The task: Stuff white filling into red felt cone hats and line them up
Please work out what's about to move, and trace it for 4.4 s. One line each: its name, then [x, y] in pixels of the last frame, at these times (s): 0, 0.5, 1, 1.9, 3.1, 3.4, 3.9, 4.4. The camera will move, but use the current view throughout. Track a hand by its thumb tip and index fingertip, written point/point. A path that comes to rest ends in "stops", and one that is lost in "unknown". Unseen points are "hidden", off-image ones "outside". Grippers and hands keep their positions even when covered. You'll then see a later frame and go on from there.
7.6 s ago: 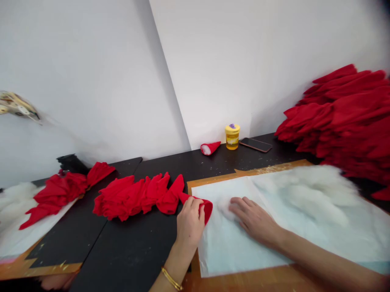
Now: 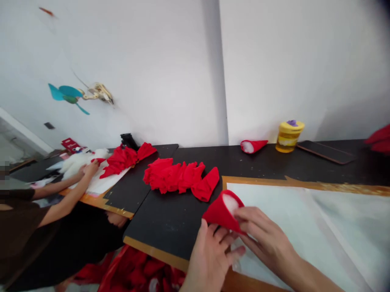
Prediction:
red felt cone hat: [223, 212] [248, 223] [255, 225] [252, 224] [254, 227] [251, 226] [254, 224] [255, 224]
left hand: [206, 217]/[222, 219] [250, 227]/[239, 198] [238, 208]/[237, 196] [240, 205]/[241, 200] [244, 210]/[244, 204] [248, 210]/[242, 204] [251, 213]/[238, 201] [264, 225]/[244, 205]
right hand: [239, 226]/[233, 228] [256, 265]/[249, 242] [272, 262]/[267, 236] [259, 251]/[256, 230] [279, 239]/[264, 230] [273, 237]/[257, 224] [263, 261]/[250, 249] [271, 265]/[266, 261]

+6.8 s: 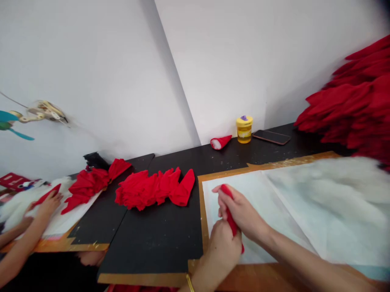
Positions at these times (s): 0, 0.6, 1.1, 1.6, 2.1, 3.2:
red felt cone hat: [230, 214] [216, 208] [213, 208] [208, 207] [216, 207] [221, 218]
right hand: [216, 195]/[212, 195] [244, 184]/[231, 178] [228, 204]/[217, 193] [226, 214]/[213, 207] [227, 212]/[221, 208] [228, 230]/[224, 225]

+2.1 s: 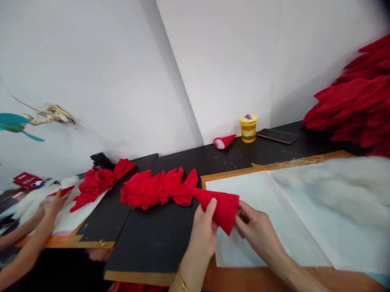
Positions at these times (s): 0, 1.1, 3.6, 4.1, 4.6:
red felt cone hat: [219, 208] [225, 220] hidden hidden hidden
red felt cone hat: [182, 193] [182, 193] [182, 193] [186, 191] [231, 194]
left hand: [214, 197]/[216, 193] [228, 216]/[218, 203] [182, 194]/[185, 189] [194, 185]/[191, 181] [235, 204]/[232, 193]
right hand: [231, 214]/[225, 209] [232, 232]/[227, 226] unknown

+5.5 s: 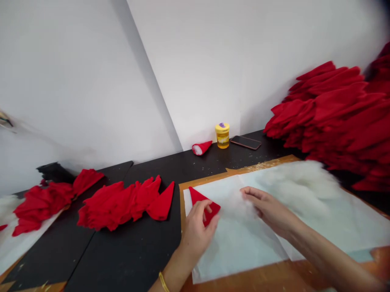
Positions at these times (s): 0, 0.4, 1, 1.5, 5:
red felt cone hat: [204, 205] [203, 207] [203, 207] [204, 201] [220, 255]
small wad of white filling: [238, 206] [234, 232] [247, 244] [263, 231] hidden
left hand: [217, 218]/[215, 206] [232, 233]/[233, 231] [233, 250]/[245, 246] [209, 213]/[211, 211] [204, 224]/[217, 227]
right hand: [239, 194]/[240, 200] [237, 236]/[235, 230] [247, 250]/[241, 238] [257, 233]/[258, 231] unknown

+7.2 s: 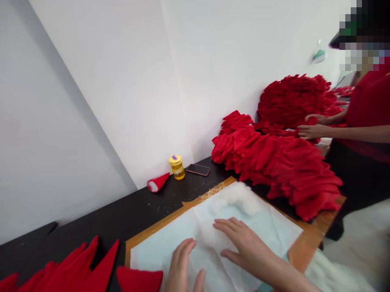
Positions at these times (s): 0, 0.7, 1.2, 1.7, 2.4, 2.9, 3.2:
fluffy tuft of white filling: [211, 235] [214, 232] [199, 229] [194, 241] [194, 252] [196, 258] [193, 265]
pile of white filling: [239, 199] [225, 212] [242, 196] [245, 206] stops
left hand: [199, 268]/[196, 242] [211, 250]/[214, 220] [192, 235]/[198, 231] [177, 257]/[179, 226] [177, 276]/[181, 245] [177, 276]/[188, 268] outside/[184, 269]
right hand: [230, 241]/[216, 224] [230, 236]/[219, 225] [243, 204]/[235, 199] [209, 236]/[204, 212] [213, 254]/[201, 229] [217, 251]/[207, 256] [215, 257]/[203, 241]

